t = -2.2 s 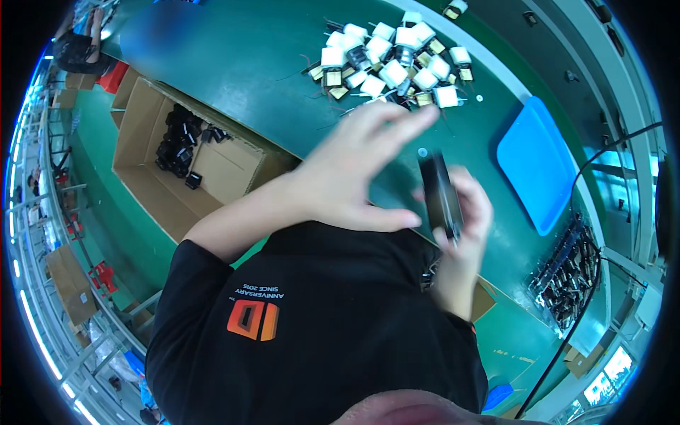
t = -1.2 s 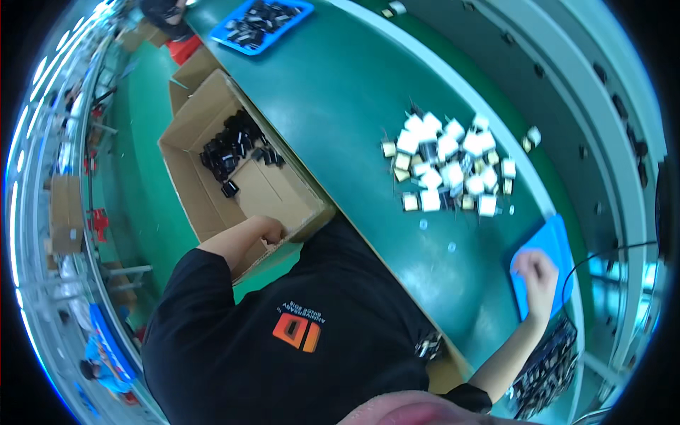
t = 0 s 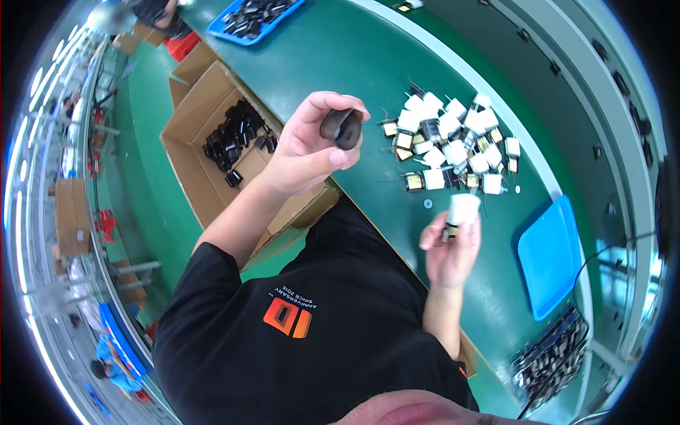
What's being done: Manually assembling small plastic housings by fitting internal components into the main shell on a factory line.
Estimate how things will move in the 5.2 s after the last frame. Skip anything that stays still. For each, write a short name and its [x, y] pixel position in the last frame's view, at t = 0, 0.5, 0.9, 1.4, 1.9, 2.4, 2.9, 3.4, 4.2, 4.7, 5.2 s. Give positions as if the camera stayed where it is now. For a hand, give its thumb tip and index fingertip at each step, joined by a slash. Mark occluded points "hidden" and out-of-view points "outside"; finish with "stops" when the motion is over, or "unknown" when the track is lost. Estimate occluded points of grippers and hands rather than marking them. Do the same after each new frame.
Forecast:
dark translucent shell: [341, 127] [424, 206] [423, 217] [434, 236] [434, 230] [473, 233] [483, 278] [484, 279] [485, 256] [499, 260] [496, 251]
white and gold internal component: [461, 215] [479, 239] [471, 255] [473, 262] [470, 257] [508, 249] hidden hidden hidden [509, 249] [510, 241]
left hand: [341, 153]/[347, 101] [419, 221]/[439, 195] [417, 231]/[441, 213] [427, 250]/[451, 232] [433, 245]/[451, 228] [473, 257]/[489, 225] [471, 292]/[515, 270] [473, 291]/[516, 272] [469, 259]/[511, 244] [477, 284]/[515, 214] [483, 273]/[511, 209]
right hand: [462, 227]/[457, 204] [447, 238]/[467, 219] [448, 253]/[462, 240] [447, 256]/[457, 243] [449, 250]/[458, 236] [487, 250]/[490, 228] [487, 267]/[484, 229] [484, 261]/[487, 240] [480, 278]/[506, 230] [492, 289]/[497, 223] [483, 278]/[499, 226]

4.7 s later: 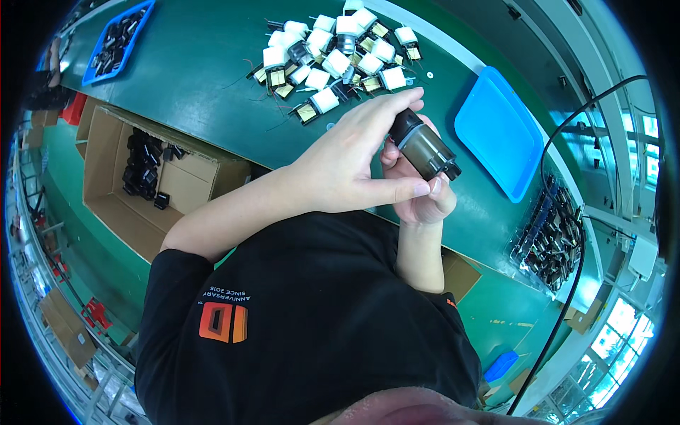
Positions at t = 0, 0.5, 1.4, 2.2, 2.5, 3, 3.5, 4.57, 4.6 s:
dark translucent shell: [428, 153] [421, 145] [447, 285] hidden hidden hidden hidden hidden hidden
dark translucent shell: hidden hidden hidden hidden [208, 186] [177, 168] [211, 133] [351, 137] [352, 137]
white and gold internal component: hidden hidden outside outside [425, 6] [423, 20] [350, 112] [417, 138] [416, 138]
left hand: [414, 190]/[423, 94] [414, 175]/[420, 92] [209, 172]/[210, 151] [208, 148]/[200, 136] [210, 165]/[207, 157] [180, 174]/[175, 165] [225, 150]/[211, 123] [355, 160]/[367, 134] [355, 158]/[367, 134]
right hand: [434, 189]/[410, 114] [419, 181]/[415, 117] [443, 292]/[438, 266] [437, 141]/[431, 134] outside/[445, 12] [435, 35]/[446, 15] [402, 154]/[424, 118] [380, 158]/[387, 138] [377, 157]/[385, 137]

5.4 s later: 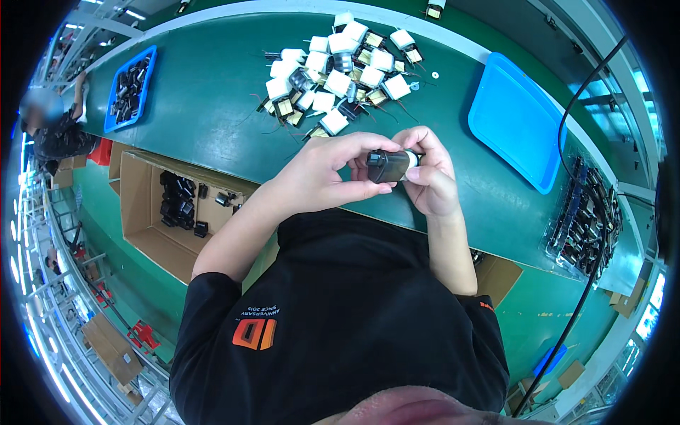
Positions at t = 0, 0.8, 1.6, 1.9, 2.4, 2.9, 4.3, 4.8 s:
dark translucent shell: [387, 166] [419, 194] [418, 197] [420, 196] [394, 172] [410, 183] hidden hidden
white and gold internal component: [411, 159] hidden hidden hidden hidden [339, 172] hidden hidden
white and gold internal component: [435, 8] [435, 8] [435, 8] [435, 8] [435, 8] [435, 8] [530, 56] [509, 24]
left hand: [378, 196]/[392, 153] [423, 218]/[446, 173] [421, 220]/[445, 174] [422, 218]/[446, 171] [400, 187]/[426, 134] [392, 211]/[407, 109] [245, 202]/[237, 190] [250, 204]/[240, 192]
right hand: [410, 170]/[406, 144] [416, 156]/[393, 141] [423, 164]/[396, 139] [421, 160]/[394, 139] [403, 197]/[406, 123] [400, 217]/[408, 142] [516, 52]/[533, 49] [499, 29]/[513, 26]

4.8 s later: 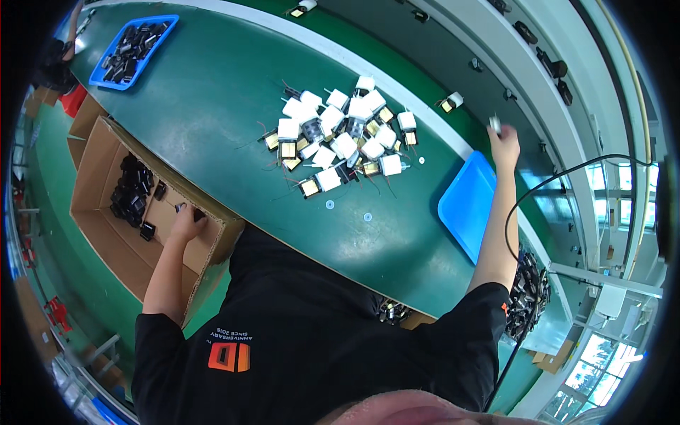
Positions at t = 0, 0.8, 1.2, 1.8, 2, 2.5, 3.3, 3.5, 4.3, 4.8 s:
dark translucent shell: [197, 215] [174, 199] [261, 209] [331, 218] [340, 231] [346, 234] [396, 261] [395, 255] stops
white and gold internal component: [495, 126] [360, 146] stops
white and gold internal component: [452, 102] [463, 98] [407, 158] [396, 240] [387, 248] [388, 249] hidden hidden hidden hidden
left hand: [202, 221]/[195, 206] [193, 223]/[175, 175] [252, 227]/[265, 183] [330, 233]/[350, 202] [335, 243]/[358, 214] [347, 253]/[365, 224] [382, 272]/[410, 244] [389, 271]/[410, 242] [377, 265]/[407, 235] [382, 267]/[408, 233]
right hand: [486, 129]/[497, 128] [456, 95]/[466, 95] [402, 168]/[412, 136] [378, 243]/[391, 224] [373, 251]/[382, 229] [368, 251]/[376, 229] [398, 245]/[391, 215] [396, 240]/[386, 217] [397, 240]/[393, 213] [394, 233]/[390, 208]

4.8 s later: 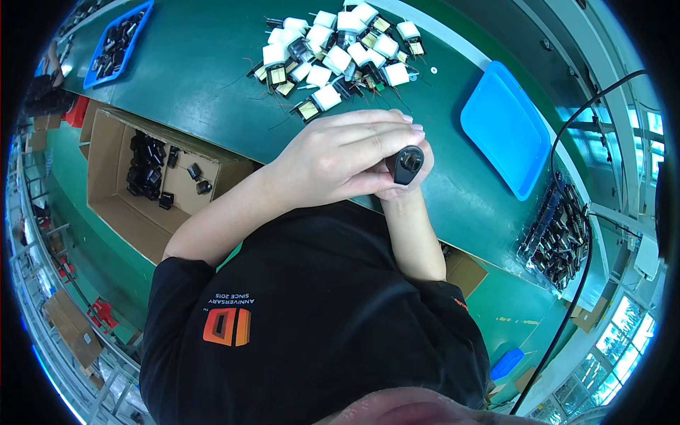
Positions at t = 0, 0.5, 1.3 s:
dark translucent shell: [406, 164] [399, 157] [395, 153]
left hand: [394, 184]/[417, 134] [388, 181]/[411, 132] [383, 163]/[415, 116]
right hand: [407, 145]/[398, 115] [401, 146]/[389, 114] [374, 178]/[394, 111]

